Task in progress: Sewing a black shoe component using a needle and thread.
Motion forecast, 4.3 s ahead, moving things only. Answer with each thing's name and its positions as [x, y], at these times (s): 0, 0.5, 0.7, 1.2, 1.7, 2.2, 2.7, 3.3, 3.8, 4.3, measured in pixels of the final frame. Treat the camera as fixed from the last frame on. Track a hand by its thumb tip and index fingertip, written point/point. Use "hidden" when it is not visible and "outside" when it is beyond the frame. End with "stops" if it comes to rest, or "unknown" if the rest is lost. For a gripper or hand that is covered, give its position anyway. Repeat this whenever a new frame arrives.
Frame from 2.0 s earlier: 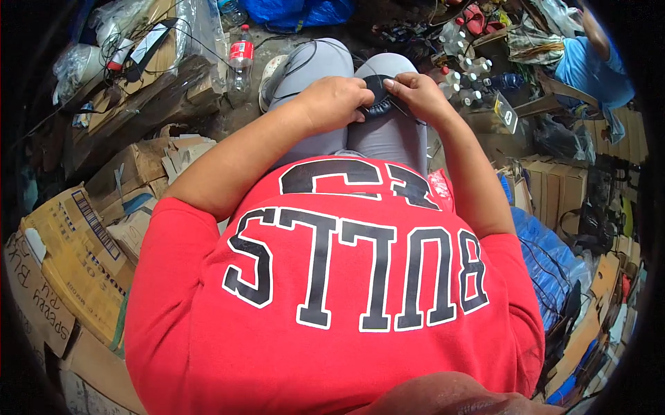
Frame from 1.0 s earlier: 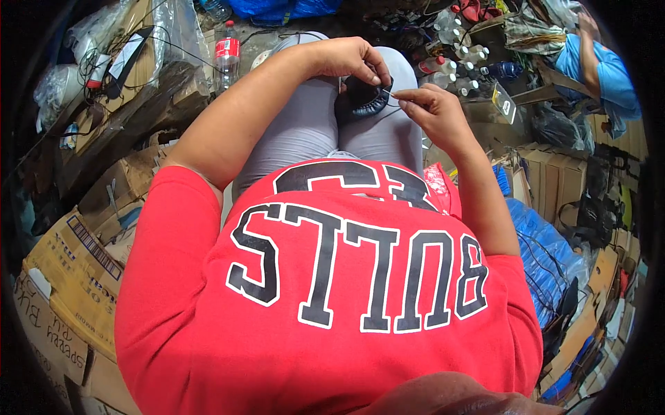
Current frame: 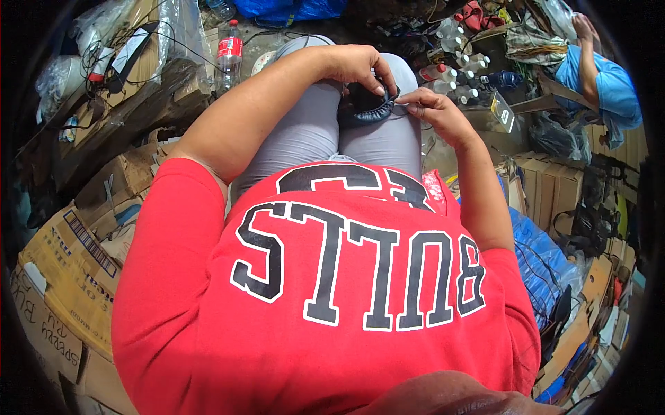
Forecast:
silver sewing needle: [397, 103] [395, 103] [387, 99] [381, 98] [383, 98] [384, 97] [381, 98] [378, 98] hidden hidden
long black thread: [400, 117] [402, 115] [386, 105] [335, 76] [398, 123] [397, 123] [289, 72] [292, 71] [396, 114] [396, 117]
left hand: [378, 96]/[390, 92] [380, 95]/[384, 88] [381, 96]/[383, 87] [297, 62]/[315, 58] [355, 89]/[371, 86] [355, 87]/[368, 87] [359, 97]/[368, 93] [370, 99]/[369, 91] [363, 93]/[367, 88] [365, 94]/[365, 91]
right hand: [408, 111]/[397, 103] [404, 112]/[397, 102] [397, 110]/[391, 102] [395, 122]/[388, 104] [407, 111]/[391, 100] [412, 115]/[390, 99] [396, 110]/[387, 97] [387, 102]/[387, 99] [410, 116]/[413, 114] [419, 94]/[420, 89]

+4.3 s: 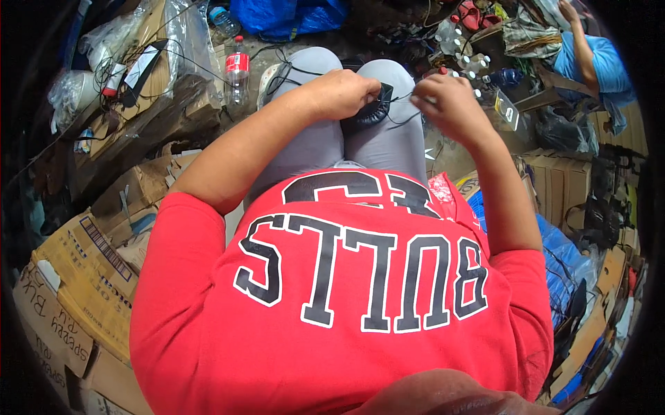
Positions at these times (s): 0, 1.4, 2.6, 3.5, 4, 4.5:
silver sewing needle: [405, 96] hidden [395, 100] [387, 109] [338, 102] [327, 81]
long black thread: [400, 121] [393, 105] [407, 110] [389, 105] [378, 103] [397, 108]
left hand: [369, 101]/[369, 98] [63, 80]/[57, 77] [379, 103]/[379, 95] [371, 109]/[386, 107] [333, 108]/[331, 96] [311, 30]/[302, 55]
right hand: [421, 97]/[421, 93] [543, 190]/[548, 189] [407, 100]/[403, 96] [413, 113]/[395, 109] [402, 113]/[402, 107] [457, 86]/[452, 110]

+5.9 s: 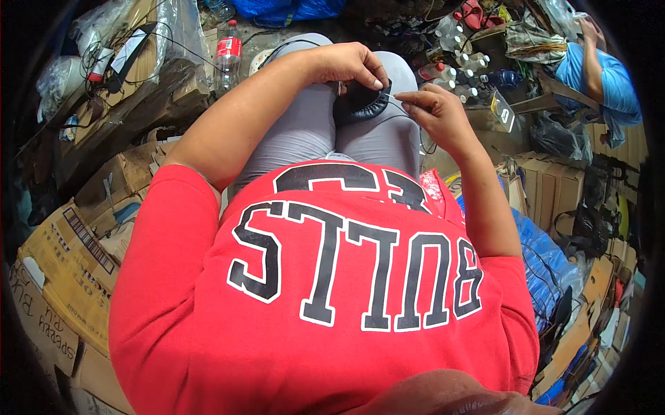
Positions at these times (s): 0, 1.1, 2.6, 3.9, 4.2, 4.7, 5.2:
silver sewing needle: [389, 94] [392, 97] [382, 94] [382, 92] [380, 91] [361, 89] hidden
silver sewing needle: hidden hidden hidden [366, 89] [377, 91] [396, 95] [431, 79]
long black thread: [393, 117] [423, 139] [284, 64] [284, 86] [281, 86] [399, 107] [407, 105]
left hand: [380, 89]/[383, 88] [378, 91]/[383, 87] [353, 89]/[365, 87] [353, 91]/[360, 86] [368, 94]/[366, 87] [352, 92]/[350, 86] [365, 87]/[370, 85]
right hand: [407, 107]/[400, 97] [395, 105]/[389, 96] [404, 106]/[388, 96] [390, 104]/[383, 92] [386, 97]/[383, 91] [397, 103]/[398, 96] [433, 88]/[433, 87]

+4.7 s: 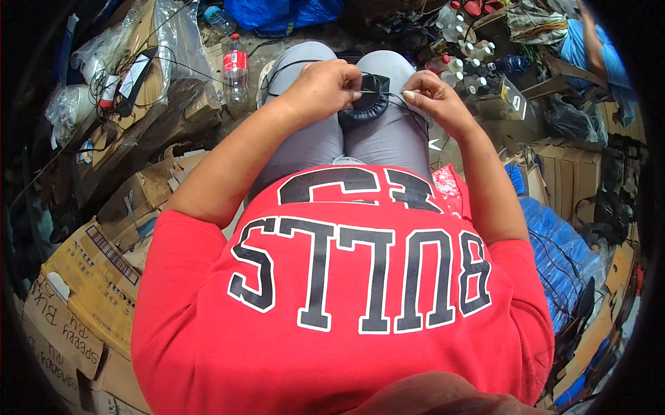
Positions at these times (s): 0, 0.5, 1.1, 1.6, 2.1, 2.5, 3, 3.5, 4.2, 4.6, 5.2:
silver sewing needle: [365, 91] hidden hidden hidden hidden [339, 96] hidden hidden hidden hidden hidden
silver sewing needle: [400, 93] [434, 73] hidden hidden hidden hidden hidden [391, 83] [388, 97] [380, 91] [358, 66]
long black thread: [404, 106] [412, 103] [384, 97] [392, 87] [394, 88] [376, 92] [394, 91] [403, 98] [409, 115] [405, 102] [398, 82]
left hand: [356, 95]/[353, 89] [368, 89]/[373, 86] [336, 91]/[335, 89] [339, 42]/[352, 65] unknown
right hand: [402, 102]/[402, 94] [436, 83]/[437, 82] [412, 95]/[406, 95] [462, 27]/[439, 37] [566, 179]/[569, 176] [401, 103]/[397, 101] [432, 83]/[424, 69] [402, 90]/[399, 83] [406, 105]/[397, 101] [391, 101]/[385, 93] [439, 53]/[423, 58]

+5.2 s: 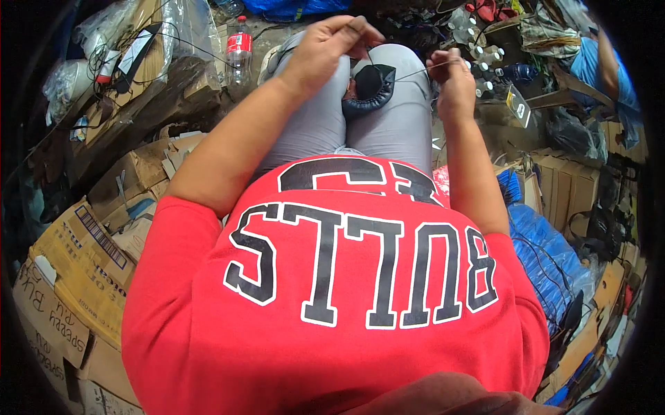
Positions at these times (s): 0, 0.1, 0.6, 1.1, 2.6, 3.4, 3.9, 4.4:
silver sewing needle: hidden hidden hidden hidden [421, 103] [404, 91] stops
long black thread: [407, 76] [417, 70] [404, 86] [285, 76] [406, 105] [336, 77] [336, 77] [416, 110]
left hand: [366, 32]/[372, 36] [373, 28]/[386, 44] [272, 40]/[275, 40] [359, 117]/[367, 101] [395, 86]/[392, 83] [396, 86]/[401, 84] [399, 87]/[403, 84] [388, 89]/[400, 86]
right hand: [451, 52]/[434, 55] [461, 48]/[440, 48] [466, 91]/[456, 88] [388, 83]/[393, 75] [433, 111]/[429, 108] [414, 99]/[413, 93] [415, 104]/[415, 99] [421, 105]/[409, 93]

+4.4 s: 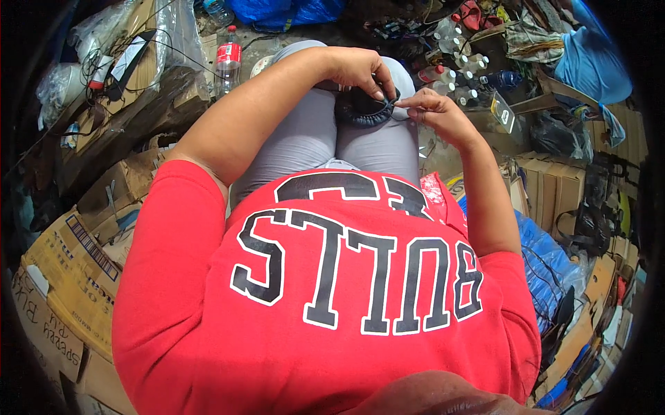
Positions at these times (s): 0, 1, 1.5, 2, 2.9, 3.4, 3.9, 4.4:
silver sewing needle: [393, 104] [364, 103] [378, 102] [382, 102] [382, 101] [379, 102] [370, 97] hidden
silver sewing needle: hidden hidden hidden hidden hidden hidden [406, 105] [423, 83]
long black thread: [404, 120] [272, 83] [278, 81] [279, 79] [276, 83] [287, 82] [391, 103] [397, 119]
left hand: [377, 101]/[389, 98] [338, 101]/[355, 95] [354, 102]/[367, 98] [353, 96]/[366, 94] [353, 101]/[364, 94] [372, 105]/[373, 97] [359, 94]/[360, 92] [366, 95]/[368, 93]
right hand: [409, 116]/[397, 105] [398, 124]/[389, 108] [404, 118]/[390, 105] [406, 113]/[390, 103] [395, 117]/[386, 103] [387, 107]/[387, 105] [406, 113]/[407, 111] [429, 88]/[434, 85]

